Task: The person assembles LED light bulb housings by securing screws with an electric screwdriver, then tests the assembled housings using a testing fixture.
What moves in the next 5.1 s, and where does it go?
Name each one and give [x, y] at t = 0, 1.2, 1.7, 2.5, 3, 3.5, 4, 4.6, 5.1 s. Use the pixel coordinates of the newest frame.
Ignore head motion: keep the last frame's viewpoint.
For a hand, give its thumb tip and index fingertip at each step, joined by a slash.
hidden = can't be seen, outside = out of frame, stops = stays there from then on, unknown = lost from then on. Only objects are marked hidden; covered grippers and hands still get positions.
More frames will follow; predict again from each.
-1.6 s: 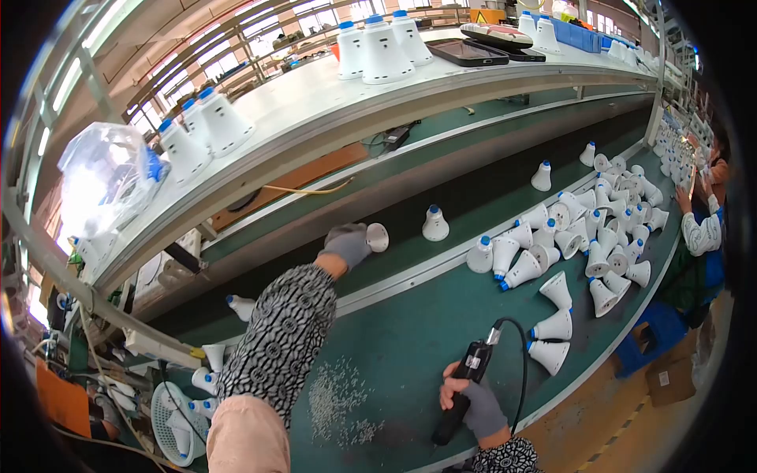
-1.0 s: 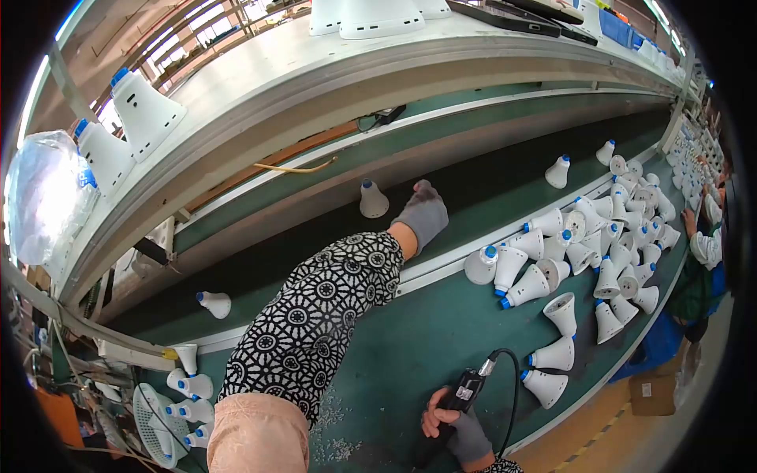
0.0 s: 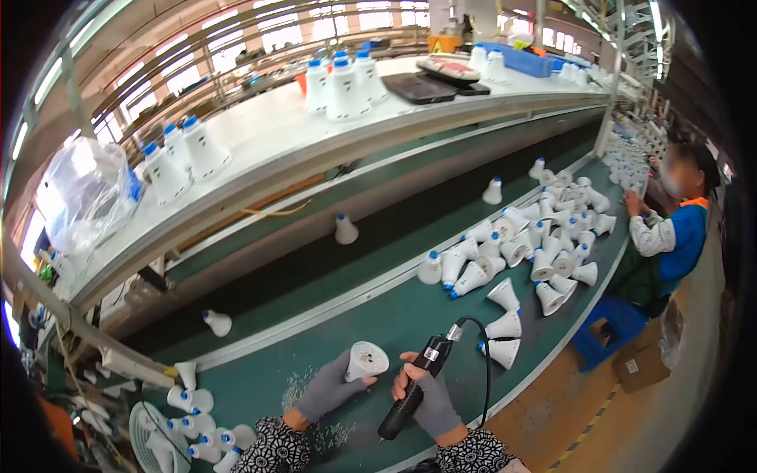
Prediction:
black electric screwdriver: [416, 385] [432, 370] [428, 372] [423, 375] [444, 403] [426, 423] [423, 429] [446, 458] [392, 472]
white bulb housing with blue cap: [365, 362] [367, 354] [367, 354] [367, 354] [367, 354] [367, 354] [367, 354] [359, 407] [351, 458]
white bulb housing with blue cap: [493, 192] [493, 192] [469, 198] [427, 209] stops
white bulb housing with blue cap: [218, 322] [218, 322] [218, 322] [218, 322] [218, 322] [228, 309] [208, 368] [207, 381] [207, 381]
left hand: [373, 382]/[366, 357] [430, 401]/[432, 389] unknown
right hand: [409, 367]/[403, 359] [494, 179]/[506, 169] unknown

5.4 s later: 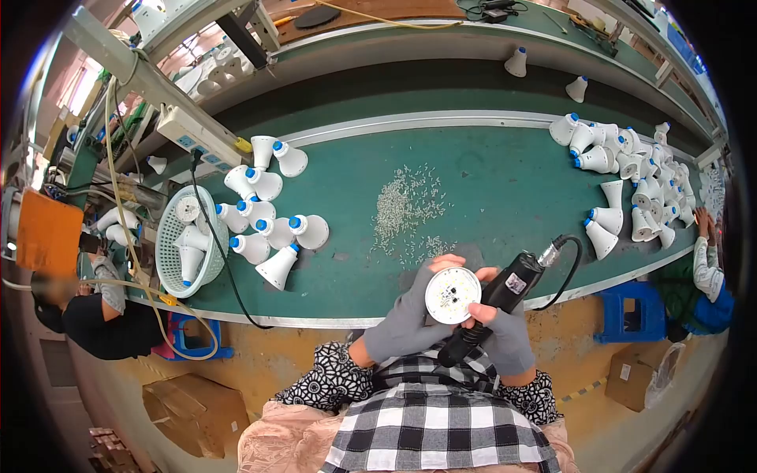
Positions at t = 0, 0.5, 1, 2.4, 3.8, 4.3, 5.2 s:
black electric screwdriver: [494, 306] [493, 300] [558, 260] [532, 233] [538, 240] [545, 242] [543, 285]
white bulb housing with blue cap: [452, 296] [447, 293] [419, 283] [436, 272] [437, 278] [439, 280] [447, 285]
left hand: [462, 322]/[459, 262] [457, 313]/[457, 269] [430, 289]/[441, 276] [445, 280]/[455, 247] [443, 282]/[452, 249] [446, 285]/[454, 253] [455, 294]/[454, 272]
right hand: [472, 306]/[475, 277] [464, 303]/[473, 275] [592, 243]/[590, 235] [565, 198]/[556, 203] [576, 210]/[568, 211] [585, 226]/[578, 213] [583, 286]/[587, 271]

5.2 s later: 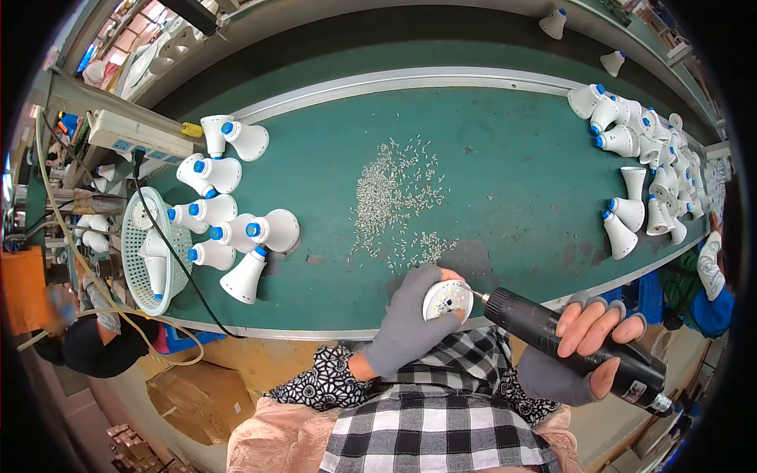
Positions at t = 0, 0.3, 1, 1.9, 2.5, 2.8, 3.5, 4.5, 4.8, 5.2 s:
black electric screwdriver: [572, 345] [567, 345] [561, 344] [552, 212] [576, 244] [576, 263] [587, 276] [586, 282] [595, 287] [582, 322]
white bulb housing with blue cap: [447, 303] [448, 303] [448, 304] [415, 301] [431, 300] [448, 317] [448, 313] [448, 314] [436, 299] [441, 295]
left hand: [457, 313]/[456, 284] [460, 315]/[456, 288] [459, 316]/[456, 285] [433, 331]/[440, 294] [452, 330]/[451, 261] [464, 349]/[470, 275] [456, 329]/[465, 275] [454, 332]/[464, 279] [450, 317]/[445, 266] [461, 303]/[446, 271]
right hand: [620, 368]/[625, 332] [607, 376]/[617, 335] [581, 366]/[598, 332] [577, 187]/[577, 181] [629, 222]/[617, 212] [637, 238]/[626, 228] [646, 261]/[636, 241] [645, 276]/[636, 246] [655, 285]/[647, 257] [636, 327]/[637, 297]

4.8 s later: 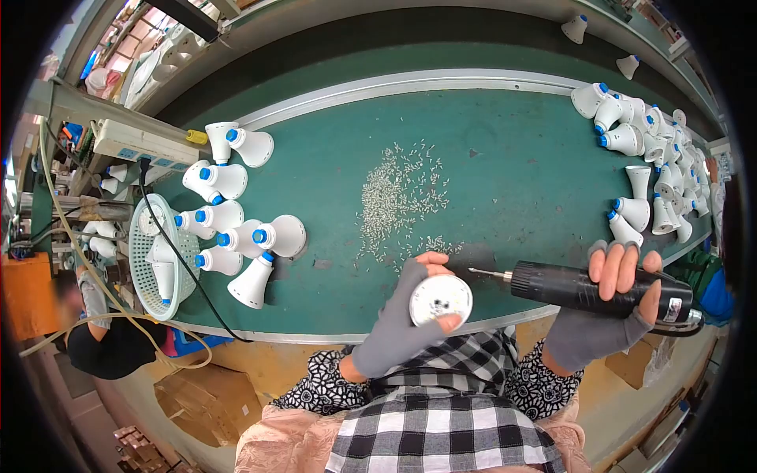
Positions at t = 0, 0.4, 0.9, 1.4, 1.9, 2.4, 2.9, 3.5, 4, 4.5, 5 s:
black electric screwdriver: [598, 291] [586, 326] [582, 323] [580, 325] [581, 324] [605, 328] [530, 281] [551, 229] [549, 224] [571, 254] [573, 261]
white bulb housing with blue cap: [441, 303] [446, 298] [454, 301] [457, 302] [458, 305] [435, 289] [459, 341] [423, 304] [423, 303] [441, 299] [439, 307]
left hand: [455, 321]/[450, 271] [466, 307]/[451, 275] [472, 308]/[459, 279] [474, 309]/[460, 279] [473, 311]/[461, 283] [452, 289]/[444, 268] [471, 358]/[479, 312] [441, 312]/[437, 284] [444, 313]/[441, 284] [448, 310]/[460, 271] [442, 311]/[458, 274]
right hand: [659, 289]/[651, 260] [639, 331]/[640, 301] [632, 331]/[638, 297] [627, 334]/[634, 298] [614, 332]/[621, 309] [633, 315]/[641, 283] [492, 311]/[496, 276] [565, 205]/[577, 195] [566, 201]/[574, 190] [618, 227]/[611, 223] [619, 232]/[613, 226]

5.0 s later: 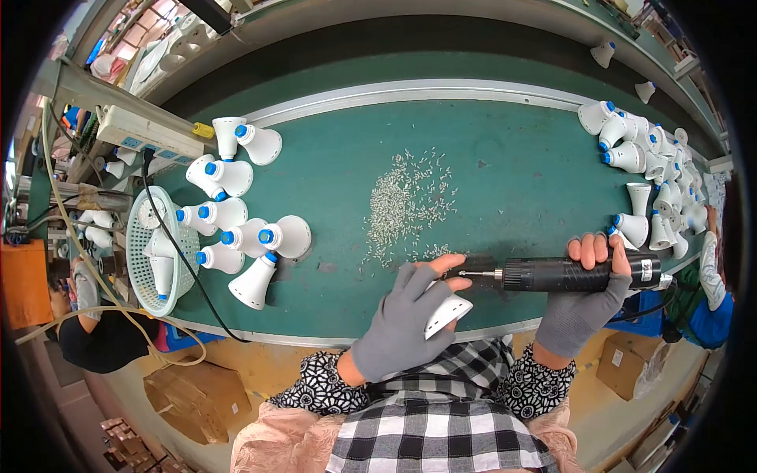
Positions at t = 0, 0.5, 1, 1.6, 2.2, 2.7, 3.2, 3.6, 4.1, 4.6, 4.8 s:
black electric screwdriver: [577, 274] [578, 276] [577, 277] [583, 286] [580, 354] [576, 346] [579, 345] [618, 327] [583, 289] [568, 308] [548, 285]
white bulb housing with blue cap: [446, 315] [447, 318] [447, 316] [452, 317] [455, 316] [458, 317] [459, 318] [433, 310] [416, 43] [455, 48] [455, 48]
left hand: [448, 319]/[466, 283] [452, 328]/[471, 288] [451, 322]/[471, 285] [457, 327]/[469, 290] [468, 323]/[461, 295] [470, 325]/[463, 297] [467, 326]/[464, 299] [450, 318]/[445, 285] [425, 29]/[406, 39] [537, 150]/[527, 127] [598, 75]/[593, 61]
right hand: [622, 249]/[616, 242] [624, 252]/[618, 245] [624, 252]/[618, 245] [626, 270]/[626, 252] [617, 363]/[627, 342] [604, 353]/[626, 323] [587, 349]/[611, 330] [656, 315]/[655, 300] [584, 277]/[579, 284] [580, 292]/[576, 291] [562, 267]/[561, 264]

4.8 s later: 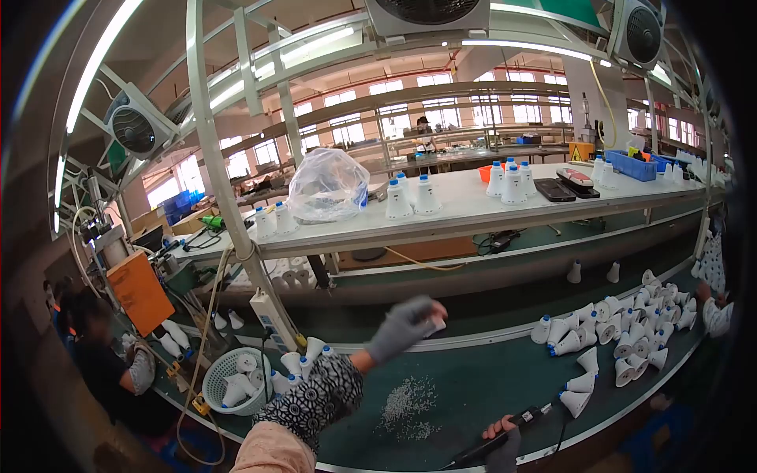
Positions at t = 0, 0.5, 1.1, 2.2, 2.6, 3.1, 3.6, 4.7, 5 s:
black electric screwdriver: [499, 435] [508, 426] [500, 435] [486, 427] stops
white bulb housing with blue cap: [397, 200] [397, 198] [417, 274] [467, 413] [464, 421] stops
left hand: [439, 319]/[443, 314] [407, 198]/[385, 188] [399, 258]/[418, 259] [463, 426]/[462, 408] [462, 431]/[467, 427] stops
right hand: [506, 421]/[507, 421] [505, 420]/[505, 420] [506, 421]/[506, 420] [477, 416]/[479, 409] [488, 412]/[480, 408] [484, 415]/[476, 411] [485, 416]/[479, 411] stops

